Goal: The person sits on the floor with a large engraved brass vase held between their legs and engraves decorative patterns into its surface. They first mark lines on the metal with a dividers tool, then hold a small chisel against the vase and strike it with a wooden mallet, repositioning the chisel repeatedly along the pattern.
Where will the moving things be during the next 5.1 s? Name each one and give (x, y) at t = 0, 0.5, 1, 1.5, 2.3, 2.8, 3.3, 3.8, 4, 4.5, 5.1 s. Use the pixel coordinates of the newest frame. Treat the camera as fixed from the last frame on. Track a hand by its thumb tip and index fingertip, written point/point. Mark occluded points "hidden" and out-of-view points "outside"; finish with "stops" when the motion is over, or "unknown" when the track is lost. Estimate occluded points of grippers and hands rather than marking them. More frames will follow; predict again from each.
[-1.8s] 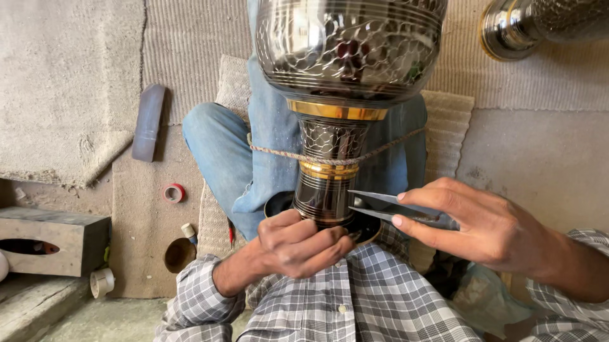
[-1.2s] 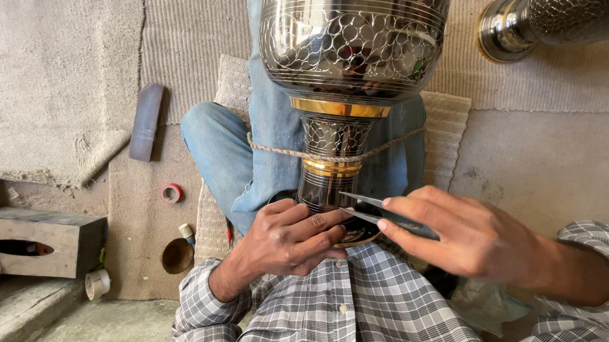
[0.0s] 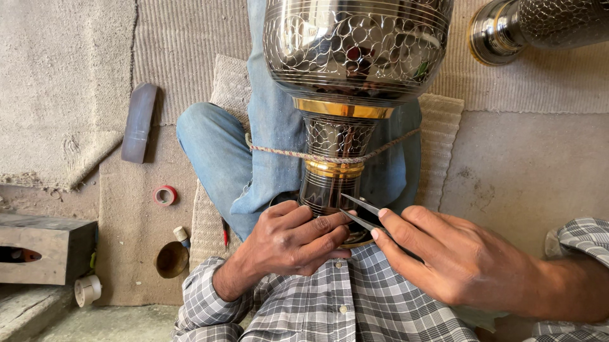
large engraved brass vase: (349, 81) (345, 88) (361, 95) (358, 90) (329, 87) (334, 94) (337, 91) (341, 92) stops
metal dividers: (383, 224) (373, 223) (395, 224) (380, 230) (317, 240) (353, 242) (410, 219) (402, 233) (393, 236) (394, 231) (389, 238)
left hand: (348, 254)/(337, 233) (329, 269)/(334, 237) (356, 233)/(371, 218) (351, 227)/(365, 221) (310, 227)/(328, 236) (332, 228)/(354, 211) (363, 255)/(371, 237) (317, 268)/(321, 264) (311, 280)/(316, 262) (318, 290)/(323, 178) (320, 288)/(327, 180)
right hand: (412, 253)/(386, 227) (405, 251)/(385, 232) (422, 219)/(402, 237) (392, 273)/(378, 249) (319, 273)/(323, 269) (398, 280)/(381, 258) (418, 247)/(407, 231) (419, 262)/(398, 240) (412, 264)/(389, 244) (415, 259)/(387, 238) (406, 266)/(388, 244)

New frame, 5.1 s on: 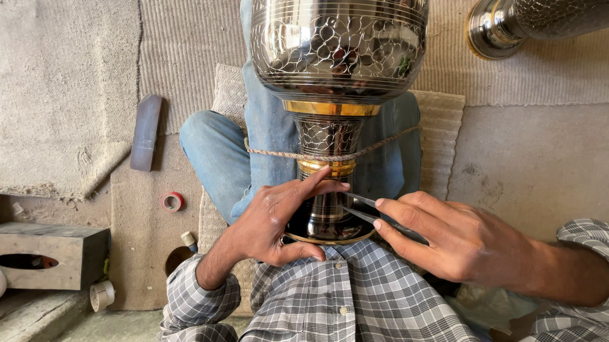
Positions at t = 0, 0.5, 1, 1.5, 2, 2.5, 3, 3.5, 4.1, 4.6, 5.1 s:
metal dividers: (385, 215) (385, 215) (378, 206) (395, 207) (369, 204) (336, 200) (370, 216) (422, 181) (414, 204) (387, 219) (387, 216)
left hand: (323, 265)/(325, 164) (323, 265)/(324, 165) (334, 202)/(358, 186) (356, 212)/(361, 202) (338, 209)/(353, 193) (337, 202)/(336, 198) (338, 195)/(359, 182) (371, 226)/(365, 216) (332, 247)/(339, 244) (334, 255)/(351, 230) (341, 264)/(352, 224)
right hand: (404, 240)/(385, 220) (403, 240)/(385, 222) (415, 242)/(399, 222) (422, 196)/(406, 216) (388, 251)/(384, 230) (355, 228)/(344, 209) (400, 252)/(388, 234) (429, 208)/(422, 193) (423, 228)/(410, 213) (406, 245)/(392, 226) (410, 243)/(394, 223)

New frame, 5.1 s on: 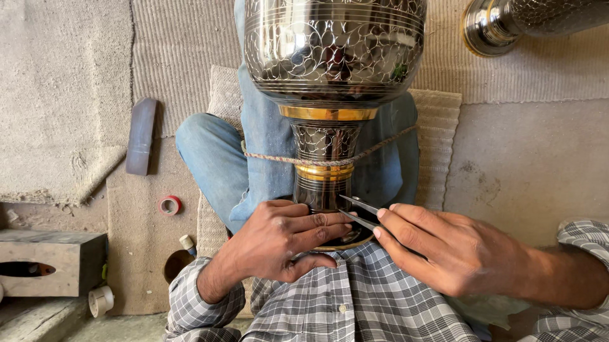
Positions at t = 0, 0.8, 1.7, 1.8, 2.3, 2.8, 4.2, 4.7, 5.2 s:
large engraved brass vase: (332, 83) (332, 83) (334, 82) (334, 82) (330, 79) (322, 75) (331, 81) stops
metal dividers: (379, 219) (378, 216) (395, 208) (396, 210) (363, 209) (328, 208) (419, 185) (411, 200) (363, 221)
left hand: (335, 269)/(345, 228) (335, 269)/(345, 229) (351, 216)/(357, 204) (351, 217)/(356, 205) (326, 204)/(337, 196) (326, 213)/(335, 211) (339, 238)/(340, 241) (308, 244)/(309, 243) (333, 270)/(346, 236)
right hand: (403, 247)/(386, 227) (399, 243)/(385, 225) (409, 194)/(391, 219) (405, 191)/(391, 218) (361, 234)/(359, 223) (344, 238)/(338, 224) (421, 211)/(417, 197) (415, 223)/(406, 211) (396, 252)/(375, 229)

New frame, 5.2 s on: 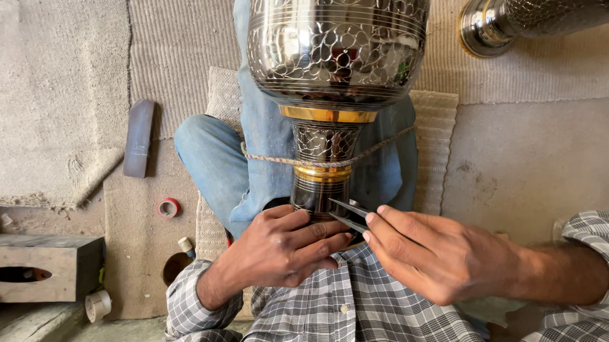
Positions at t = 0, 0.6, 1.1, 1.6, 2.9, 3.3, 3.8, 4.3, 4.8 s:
large engraved brass vase: (334, 84) (331, 82) (330, 82) (330, 83) (332, 78) (326, 75) (322, 72) (333, 80) (333, 80)
metal dividers: (366, 221) (358, 222) (356, 220) hidden hidden (316, 206) (310, 213) (341, 211) (446, 146)
left hand: (337, 270)/(349, 237) (332, 270)/(345, 236) (332, 274)/(344, 236) (319, 214)/(335, 191) (310, 195)/(313, 191) (308, 193)/(325, 205) (301, 203)/(314, 210) (314, 191)/(339, 189) (361, 332)/(411, 316)
right hand: (400, 252)/(379, 229) (383, 253)/(370, 232) (391, 253)/(369, 234) (384, 253)/(384, 237) (346, 235)/(344, 232) (341, 235)/(327, 223) (317, 248)/(323, 246) (385, 250)/(370, 229) (449, 139)/(451, 132)

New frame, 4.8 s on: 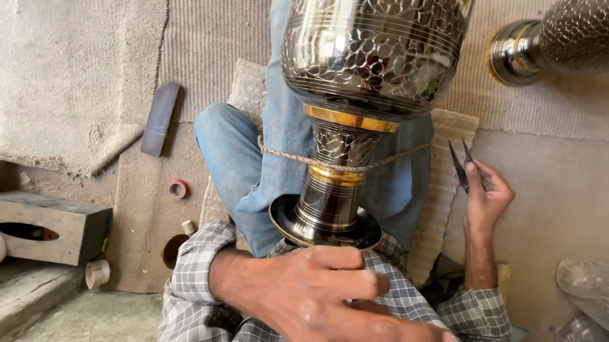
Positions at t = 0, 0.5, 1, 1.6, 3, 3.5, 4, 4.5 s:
metal dividers: (464, 169) (485, 199) (513, 213) stops
small red-wrapped chisel: hidden hidden hidden (249, 159) (371, 181) (369, 179) (370, 175) (385, 179)
dark wooden mallet: hidden hidden hidden hidden (503, 152) (433, 166) (489, 143) (450, 171)
left hand: (364, 339)/(416, 330) (270, 178)/(281, 171) (245, 212)/(235, 207) (245, 164)/(237, 121) (359, 196)/(367, 162) (357, 191)/(359, 157) (355, 186)/(363, 155) (368, 195)/(385, 167)
right hand: (468, 163)/(471, 156) (465, 194)/(487, 179) (421, 206)/(433, 193) (415, 203)/(426, 179) (454, 227)/(471, 194) (449, 209)/(476, 144) (477, 201)/(542, 145) (465, 221)/(487, 169)

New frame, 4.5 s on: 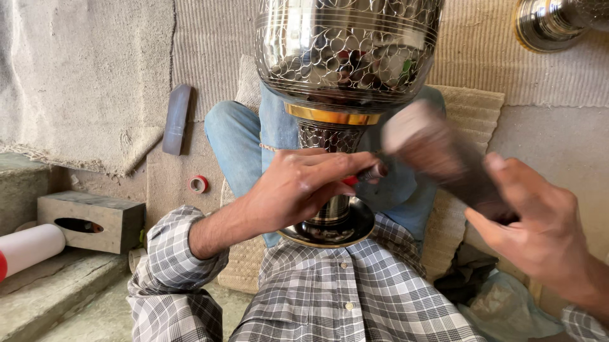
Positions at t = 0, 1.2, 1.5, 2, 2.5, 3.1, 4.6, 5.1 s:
small red-wrapped chisel: (357, 178) (327, 167) (340, 170) (348, 178) (358, 187) (362, 207) (320, 170) (318, 182)
dark wooden mallet: (447, 161) (416, 138) (428, 147) (426, 155) (509, 165) (524, 225) (422, 128) (418, 163)
left hand: (353, 192)/(366, 162) (333, 181)/(326, 148) (339, 187)/(348, 149) (344, 190)/(358, 153) (352, 202)/(380, 171) (329, 198)/(385, 191) (330, 183)/(314, 159) (331, 189)/(306, 174)
right hand: (469, 214)/(482, 159) (447, 184)/(449, 114) (463, 181)/(466, 125) (468, 199)/(462, 145) (456, 206)/(474, 177) (467, 220)/(485, 209) (499, 173)/(442, 112) (512, 182)/(439, 139)

